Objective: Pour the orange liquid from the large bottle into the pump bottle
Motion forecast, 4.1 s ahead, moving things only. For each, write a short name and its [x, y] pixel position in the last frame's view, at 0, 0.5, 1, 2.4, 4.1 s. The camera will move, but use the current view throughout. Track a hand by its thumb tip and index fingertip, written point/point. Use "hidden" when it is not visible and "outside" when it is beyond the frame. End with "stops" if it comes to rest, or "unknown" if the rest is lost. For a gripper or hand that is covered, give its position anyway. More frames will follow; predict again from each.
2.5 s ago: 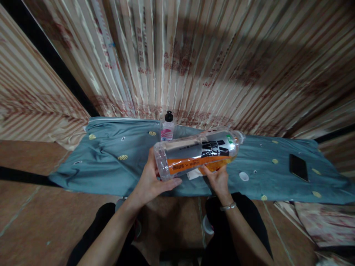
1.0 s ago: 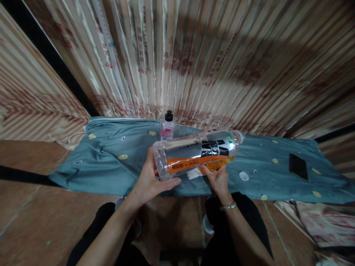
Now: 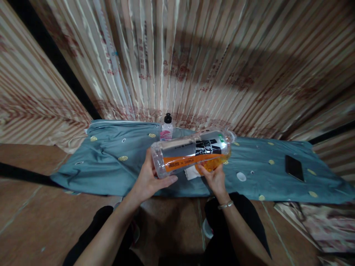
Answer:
large clear bottle with orange and black label: [192, 152] [191, 150] [191, 149] [190, 148] [186, 147]
left hand: [178, 180]/[166, 150] [179, 178]/[165, 151] [180, 177]/[165, 151] [179, 171]/[165, 148] [172, 168]/[164, 145]

